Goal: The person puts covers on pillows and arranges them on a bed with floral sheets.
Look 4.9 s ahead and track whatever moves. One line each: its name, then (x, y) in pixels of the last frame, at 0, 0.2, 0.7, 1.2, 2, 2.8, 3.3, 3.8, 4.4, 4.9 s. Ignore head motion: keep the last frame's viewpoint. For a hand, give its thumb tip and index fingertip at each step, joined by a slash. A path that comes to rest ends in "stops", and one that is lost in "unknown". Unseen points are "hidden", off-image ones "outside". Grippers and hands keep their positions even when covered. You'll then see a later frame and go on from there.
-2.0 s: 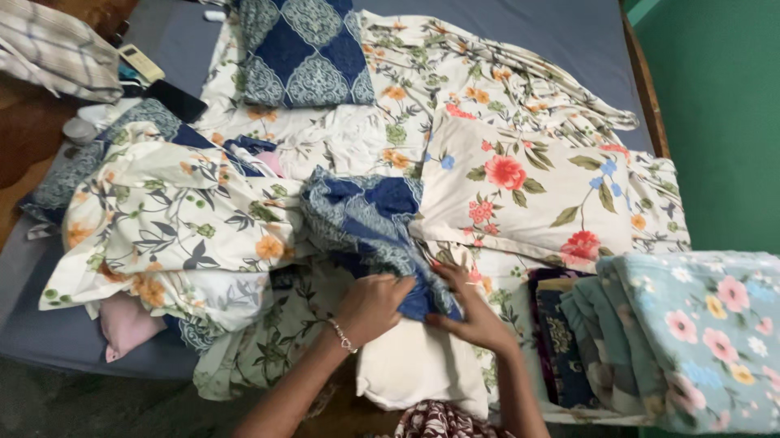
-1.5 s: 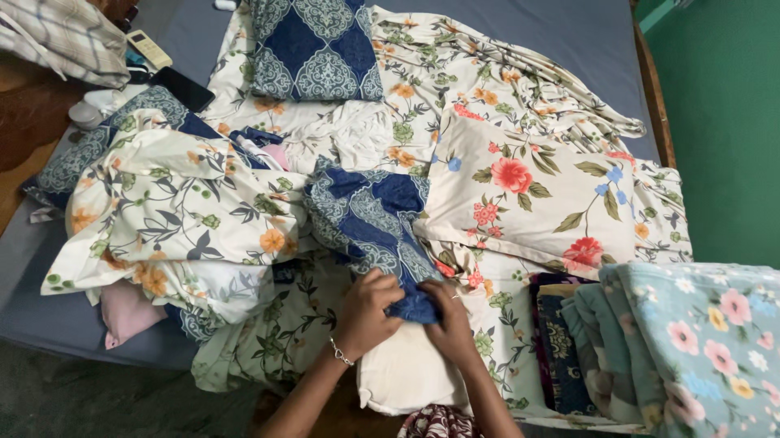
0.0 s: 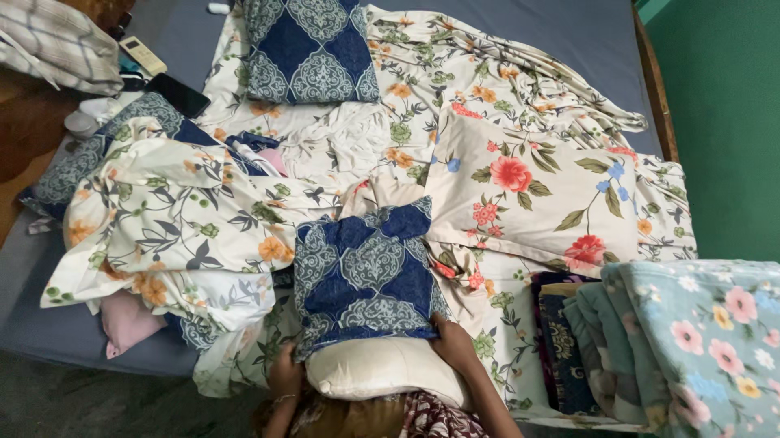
blue patterned pillow cover: (366, 274) (363, 264) (440, 159) (482, 245) (400, 272) (369, 276) (412, 246) (396, 210) (426, 213) (441, 230)
plain white pillow: (384, 365) (388, 350) (428, 338) (381, 346) (426, 367) (373, 371) (413, 324) (407, 314) (428, 357) (440, 348)
left hand: (301, 350)/(292, 331) (327, 317)/(316, 299) (499, 254)/(510, 235) (382, 289)/(381, 272) (368, 291)/(376, 280) (324, 303)/(327, 293) (361, 243)/(366, 232) (376, 255)/(375, 244) (454, 323)/(453, 302) (404, 323)/(400, 321)
right hand: (430, 336)/(432, 320) (409, 326)/(414, 315) (456, 273)/(507, 228) (465, 273)/(466, 278) (508, 324)/(496, 299) (419, 328)/(402, 306) (473, 277)/(465, 245) (403, 306)/(409, 273) (450, 306)/(450, 276) (485, 298)/(479, 293)

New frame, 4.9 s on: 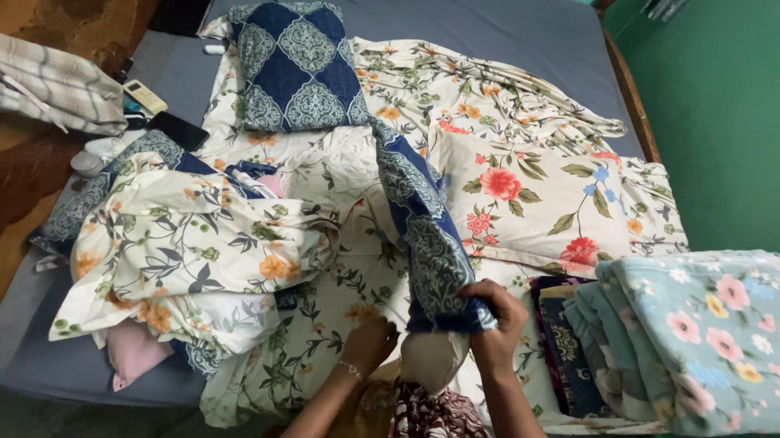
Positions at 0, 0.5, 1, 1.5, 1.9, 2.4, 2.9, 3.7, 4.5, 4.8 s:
blue patterned pillow cover: (427, 237) (416, 242) (449, 238) (422, 275) (413, 272) (413, 282) (405, 278) (404, 259) (403, 253) (411, 254)
plain white pillow: (433, 353) (435, 362) (430, 337) (423, 377) (418, 392) (403, 395) (397, 390) (374, 348) (385, 321) (387, 328)
left hand: (398, 332)/(394, 330) (404, 326)/(403, 312) (341, 303)/(343, 292) (394, 328)/(394, 325) (387, 352)/(393, 346) (406, 364)/(410, 342) (398, 363)/(402, 341) (358, 291)/(368, 276) (353, 277)/(355, 266) (409, 315)/(401, 321)
right hand: (470, 298)/(464, 293) (475, 311)/(468, 310) (556, 301)/(553, 288) (490, 357)/(495, 326) (418, 359)/(413, 326) (334, 308)/(339, 293) (343, 305)/(337, 302) (373, 318)/(378, 285) (383, 323)/(395, 286) (410, 324)/(418, 285)

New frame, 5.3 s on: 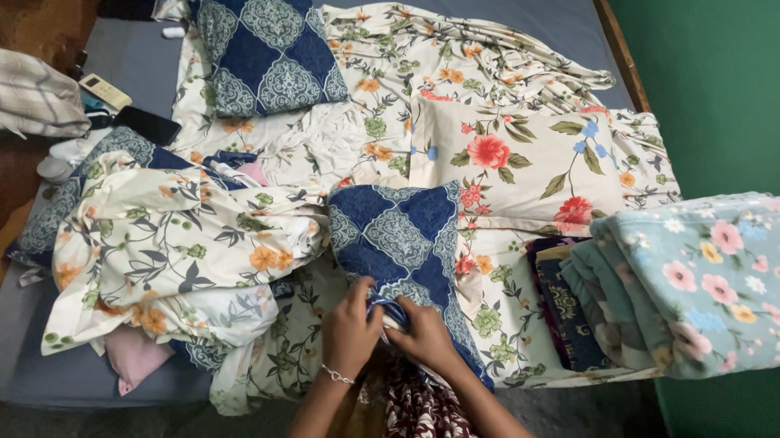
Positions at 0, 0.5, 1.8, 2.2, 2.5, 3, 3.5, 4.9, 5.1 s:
blue patterned pillow cover: (400, 255) (397, 268) (450, 262) (417, 261) (395, 255) (390, 244) (395, 246) (391, 241) (400, 247)
plain white pillow: (392, 326) hidden (422, 259) hidden hidden hidden hidden hidden hidden
left hand: (375, 302)/(369, 283) (386, 328)/(375, 318) (226, 179)/(235, 156) (289, 171)/(279, 152) (348, 258)/(320, 233) (363, 341)/(352, 329) (348, 326)/(346, 329) (348, 256)/(343, 281) (361, 265)/(372, 258)
right hand: (389, 328)/(396, 314) (382, 336)/(382, 316) (676, 315)/(674, 294) (548, 190)/(561, 164) (497, 245)/(508, 227) (497, 292)/(495, 285) (493, 274)/(488, 271) (449, 232)/(451, 241) (473, 235)/(471, 243)

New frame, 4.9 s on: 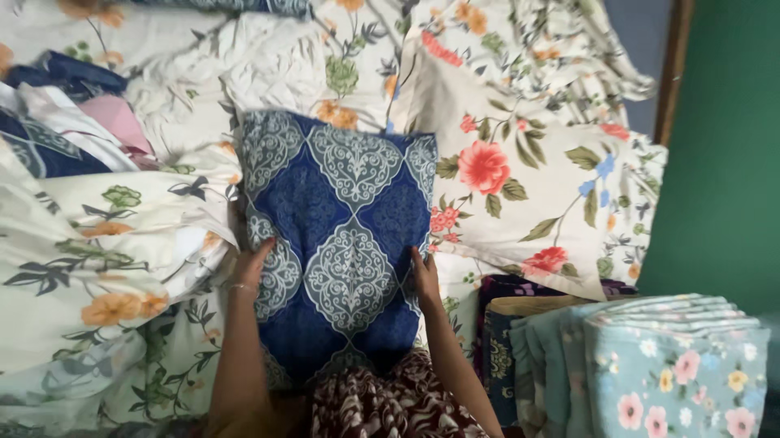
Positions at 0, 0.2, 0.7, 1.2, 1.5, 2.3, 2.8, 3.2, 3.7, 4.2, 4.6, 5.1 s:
blue patterned pillow cover: (338, 243) (348, 274) (596, 401) outside outside (437, 420) (428, 401) (441, 400) (425, 432) outside outside outside
cream pillowcase with red flowers: hidden hidden (355, 235) (355, 235) (355, 235) (355, 235) (345, 215) (338, 217) (354, 344) outside outside outside
left hand: (273, 239)/(259, 266) (285, 293)/(306, 265) outside outside (357, 385)/(357, 371) (337, 271)/(344, 253) (341, 238)/(328, 217) (313, 213)/(313, 210) (321, 246)/(324, 257) outside (363, 309)/(373, 328) (490, 381)/(486, 390)
right hand: (416, 250)/(414, 255) (444, 269)/(438, 269) (696, 398)/(663, 365) outside (481, 373)/(486, 357) (455, 355)/(467, 359) (446, 344)/(460, 345) (463, 342)/(475, 341) (467, 366)/(464, 342) (456, 370)/(464, 333) (463, 390)/(472, 350) (466, 372)/(451, 355)

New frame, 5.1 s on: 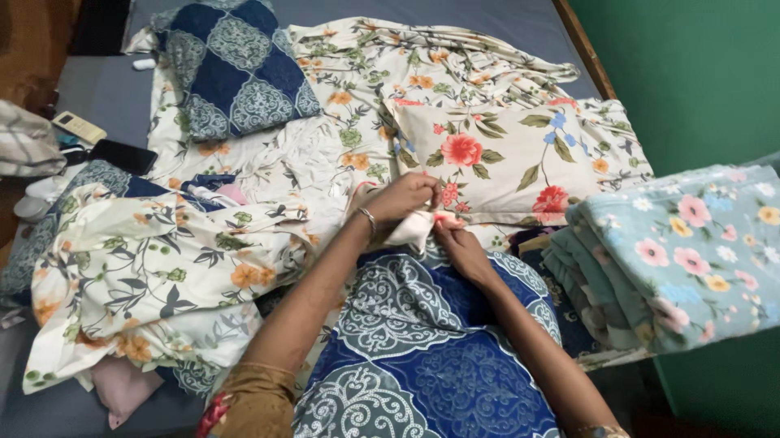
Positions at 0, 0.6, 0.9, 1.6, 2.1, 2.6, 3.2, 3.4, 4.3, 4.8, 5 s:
blue patterned pillow cover: (427, 353) (433, 337) (448, 331) (454, 330) (432, 338) (469, 331) (457, 331) (458, 332) (447, 338) stops
cream pillowcase with red flowers: (408, 221) (367, 208) (355, 201) (367, 215) (321, 138) (464, 177) (431, 181) (439, 180) (411, 193) (406, 192) (412, 194)
left hand: (434, 194)/(437, 204) (272, 195)/(276, 171) (224, 169)/(228, 157) (265, 171)/(270, 176) outside (598, 227)/(614, 196) (416, 224)/(418, 222) (415, 185)/(421, 183) (360, 202)/(361, 186) (364, 200)/(368, 194) (379, 194)/(375, 193)
right hand: (442, 225)/(441, 235) (480, 216)/(477, 231) (506, 218)/(501, 234) (529, 222)/(523, 236) (459, 226)/(467, 248) (470, 237)/(472, 238) (464, 237)/(473, 259) (465, 236)/(472, 254) (433, 276)/(419, 242) (417, 261)/(417, 237) (420, 262)/(415, 230)

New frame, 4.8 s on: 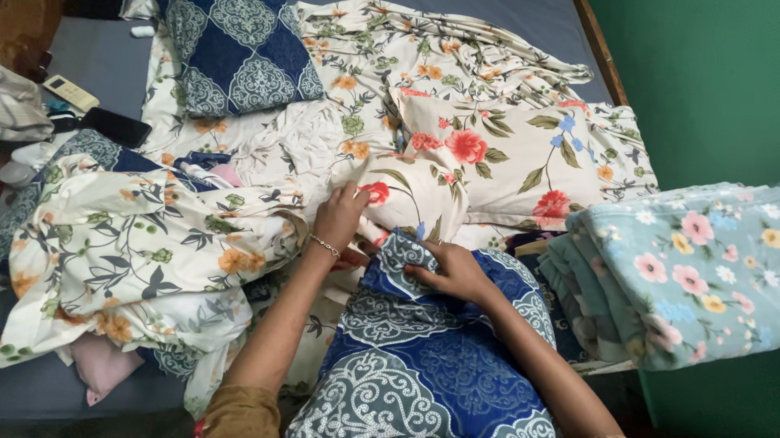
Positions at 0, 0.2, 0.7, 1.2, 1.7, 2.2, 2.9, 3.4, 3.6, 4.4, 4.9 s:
blue patterned pillow cover: (433, 353) (431, 356) (427, 349) (430, 337) (451, 332) (470, 314) (451, 294) (440, 295) (454, 300) (459, 321) (445, 320)
cream pillowcase with red flowers: (402, 201) (408, 204) (426, 197) (437, 232) (454, 235) (445, 213) (382, 244) (406, 222) (427, 213) (439, 218) (420, 211)
left hand: (359, 204)/(363, 198) (375, 200)/(370, 198) (410, 205)/(400, 198) (357, 283)/(356, 271) (324, 322)/(327, 298) (391, 252)/(389, 241) (378, 274)/(376, 268) (376, 260)/(364, 231) (377, 252)/(379, 246) (434, 318)/(437, 275) (469, 228)/(468, 214)
right hand: (409, 273)/(411, 247) (412, 274)/(409, 240) (394, 260)/(415, 220) (472, 229)/(473, 220) (525, 215)/(518, 206) (469, 234)/(470, 231) (377, 296)/(389, 293) (440, 239)/(436, 241) (467, 231)/(467, 219) (499, 197)/(486, 191) (466, 223)/(467, 209)

